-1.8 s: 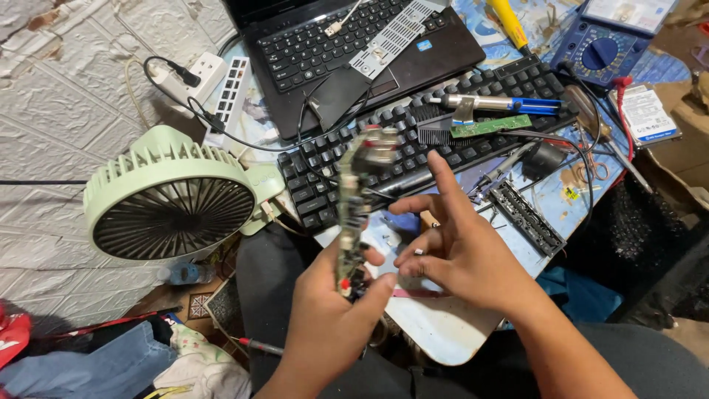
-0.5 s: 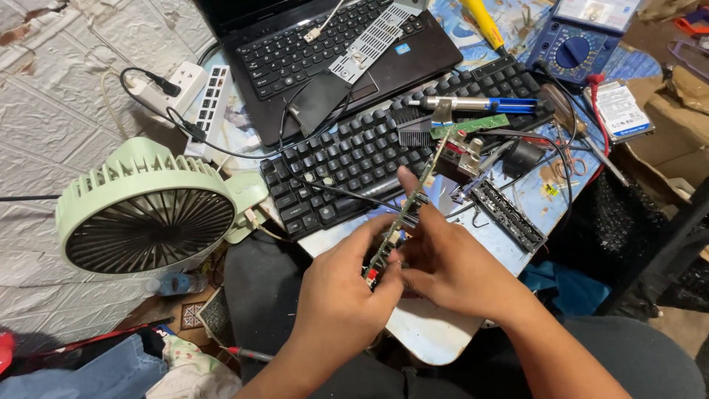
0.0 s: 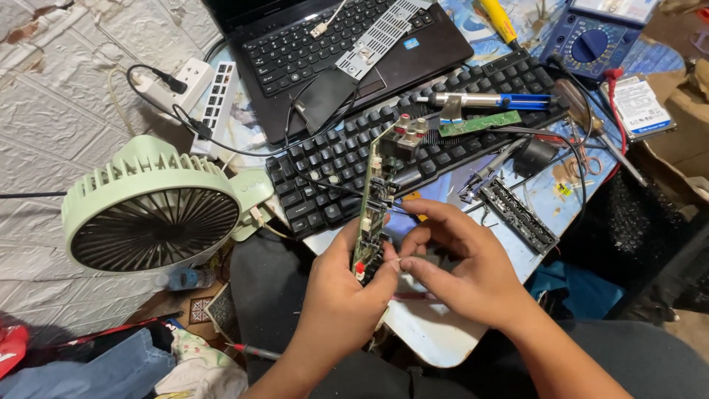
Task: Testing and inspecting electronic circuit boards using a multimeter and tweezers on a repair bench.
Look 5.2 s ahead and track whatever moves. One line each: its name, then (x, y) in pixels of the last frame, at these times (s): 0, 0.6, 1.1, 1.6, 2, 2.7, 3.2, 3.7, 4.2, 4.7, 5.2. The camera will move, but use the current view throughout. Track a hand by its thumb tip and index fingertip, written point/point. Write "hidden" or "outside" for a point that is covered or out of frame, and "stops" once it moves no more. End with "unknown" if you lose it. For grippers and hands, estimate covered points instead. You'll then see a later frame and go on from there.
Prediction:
long green circuit board: (369, 238) (368, 236) (403, 273) (408, 275) (408, 275) (411, 275) (414, 275) (412, 275) (413, 275) (414, 275) (405, 274)
tan button board with ribbon cable: (412, 201) (422, 206) stops
left hand: (389, 257)/(390, 219) (395, 261)/(393, 232) (393, 279)/(423, 292) (397, 277)/(429, 293) (398, 279)/(429, 296) (400, 277)/(430, 296) (403, 279)/(429, 296) (403, 278)/(427, 293) (402, 277)/(428, 292) (405, 284)/(428, 294) (392, 277)/(420, 299)
right hand: (405, 260)/(402, 208) (422, 247)/(430, 202) (433, 222)/(444, 189) (436, 223)/(442, 192) (431, 224)/(441, 192) (428, 222)/(438, 192) (431, 223)/(442, 193) (430, 225)/(446, 195) (432, 225)/(451, 195) (432, 227)/(458, 198) (428, 225)/(442, 202)

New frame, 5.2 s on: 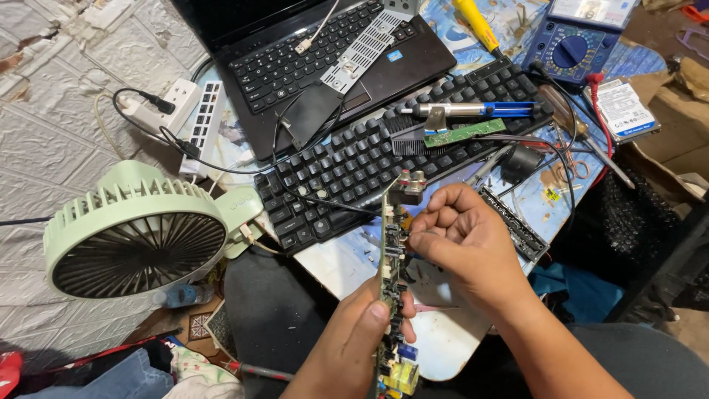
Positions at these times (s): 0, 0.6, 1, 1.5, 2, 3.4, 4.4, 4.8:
long green circuit board: (393, 288) (392, 290) (396, 289) (398, 289) (401, 288) (331, 283) (318, 287) (317, 280)
tan button board with ribbon cable: (408, 223) (409, 224) (409, 223) (409, 223) (410, 223) (453, 233) (453, 246) (453, 246)
black plastic panel strip: (517, 226) (517, 226) (517, 226) (517, 226) (517, 226) (517, 226) (510, 221) (578, 173)
left hand: (379, 293)/(411, 313) (379, 293)/(417, 316) (385, 293)/(417, 312) (385, 296)/(417, 312) (391, 297)/(418, 311) (307, 293)/(357, 287) (333, 344)/(303, 306) (306, 291)/(355, 305)
right hand: (416, 237)/(430, 213) (418, 235)/(434, 211) (421, 236)/(439, 213) (419, 234)/(438, 213) (420, 236)/(439, 214) (509, 217)/(524, 200) (519, 258)/(521, 220) (594, 199)/(600, 177)

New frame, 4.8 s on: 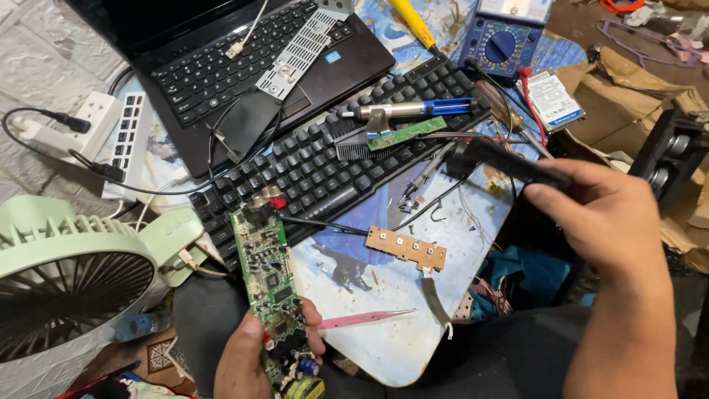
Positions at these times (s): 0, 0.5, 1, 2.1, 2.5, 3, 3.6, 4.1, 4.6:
long green circuit board: (273, 297) (265, 298) (263, 301) (280, 299) (280, 300) (300, 303) (315, 313) (335, 330) (335, 315)
black plastic panel strip: (515, 166) (492, 201) (441, 204) (411, 248) stops
narrow green and brown circuit board: (407, 133) (407, 133) (407, 133) (429, 145) (428, 164) (429, 152) (429, 164) stops
left hand: (261, 311)/(316, 317) (235, 300)/(313, 315) (236, 302)/(308, 317) (250, 306)/(319, 319) (252, 309)/(318, 317) (268, 313)/(338, 326) (278, 324)/(342, 315) (298, 328)/(369, 375) (307, 320)/(372, 321)
right hand: (533, 189)/(538, 167) (509, 213)/(510, 189) (472, 200)/(476, 180) (433, 153)/(418, 151) (441, 171)/(415, 165) (435, 159)/(447, 139) (417, 210)/(410, 199) (379, 252)/(382, 260) (361, 266)/(371, 275)

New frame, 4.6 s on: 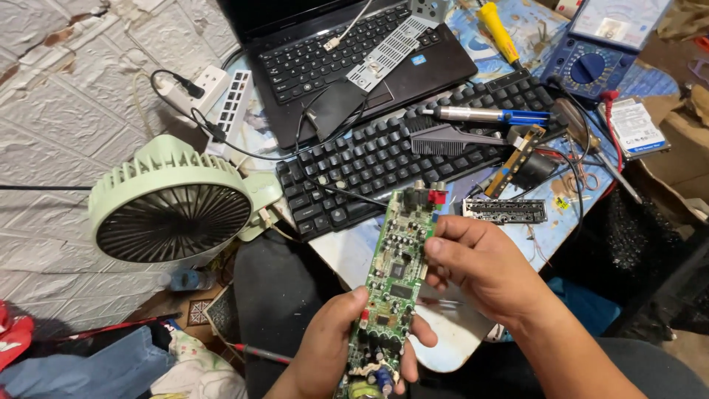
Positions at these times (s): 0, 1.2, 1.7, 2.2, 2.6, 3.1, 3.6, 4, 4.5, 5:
long green circuit board: (394, 286) (429, 253) (433, 238) (433, 239) (433, 239) (434, 238) (434, 238) (433, 239) (424, 238) (423, 245)
left hand: (370, 284)/(426, 300) (374, 325)/(399, 254) (360, 308)/(358, 232) (342, 296)/(362, 234) (343, 285)/(362, 231) (341, 278)/(363, 229) (342, 281)/(362, 229) (340, 280)/(360, 229) (306, 302)/(330, 231) (305, 325)/(327, 239)
right hand: (426, 246)/(433, 257) (427, 269)/(422, 253) (448, 240)/(486, 263) (448, 237)/(451, 243) (451, 235)/(446, 238) (450, 234)/(454, 247) (451, 235)/(457, 253) (456, 232)/(456, 248) (457, 262)/(471, 290) (460, 272)/(436, 256)

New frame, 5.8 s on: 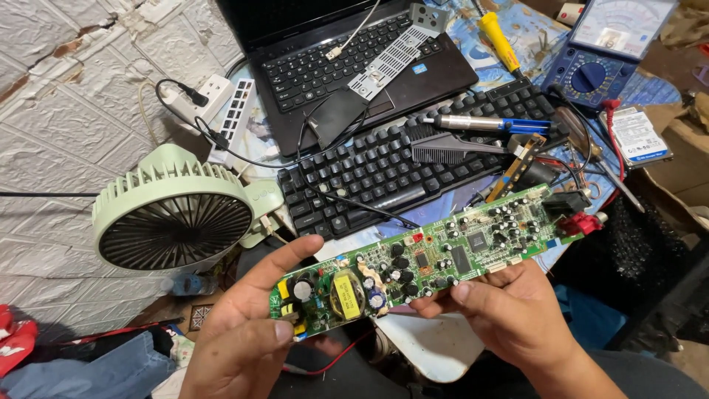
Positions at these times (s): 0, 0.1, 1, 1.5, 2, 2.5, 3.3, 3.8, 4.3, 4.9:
long green circuit board: (425, 258) (425, 259) (420, 255) (422, 256) (418, 261) (417, 265) (416, 268) stops
left hand: (287, 331)/(324, 242) (284, 331)/(323, 241) (289, 324)/(320, 240) (289, 321)/(322, 248) (280, 320)/(311, 249) (275, 323)/(309, 251) (274, 325)/(306, 256) (272, 334)/(304, 262) (270, 340)/(305, 264) (274, 346)/(304, 271)
right hand: (455, 292)/(437, 299) (452, 293)/(436, 303) (448, 284)/(428, 305) (450, 286)/(471, 318) (440, 292)/(423, 304) (437, 294)/(418, 306) (437, 295)/(417, 306) (438, 297)/(418, 307) (441, 298)/(430, 320) (441, 300)/(420, 307)

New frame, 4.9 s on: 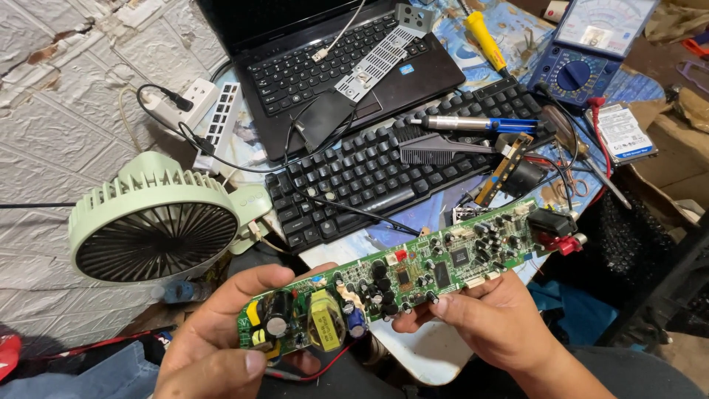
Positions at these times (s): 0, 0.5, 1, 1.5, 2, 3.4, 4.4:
right hand: (432, 303)/(411, 311) (437, 306)/(428, 326) (435, 306)/(449, 339) (436, 306)/(485, 329) (436, 305)/(488, 331) (435, 305)/(478, 332) (433, 303)/(488, 331)

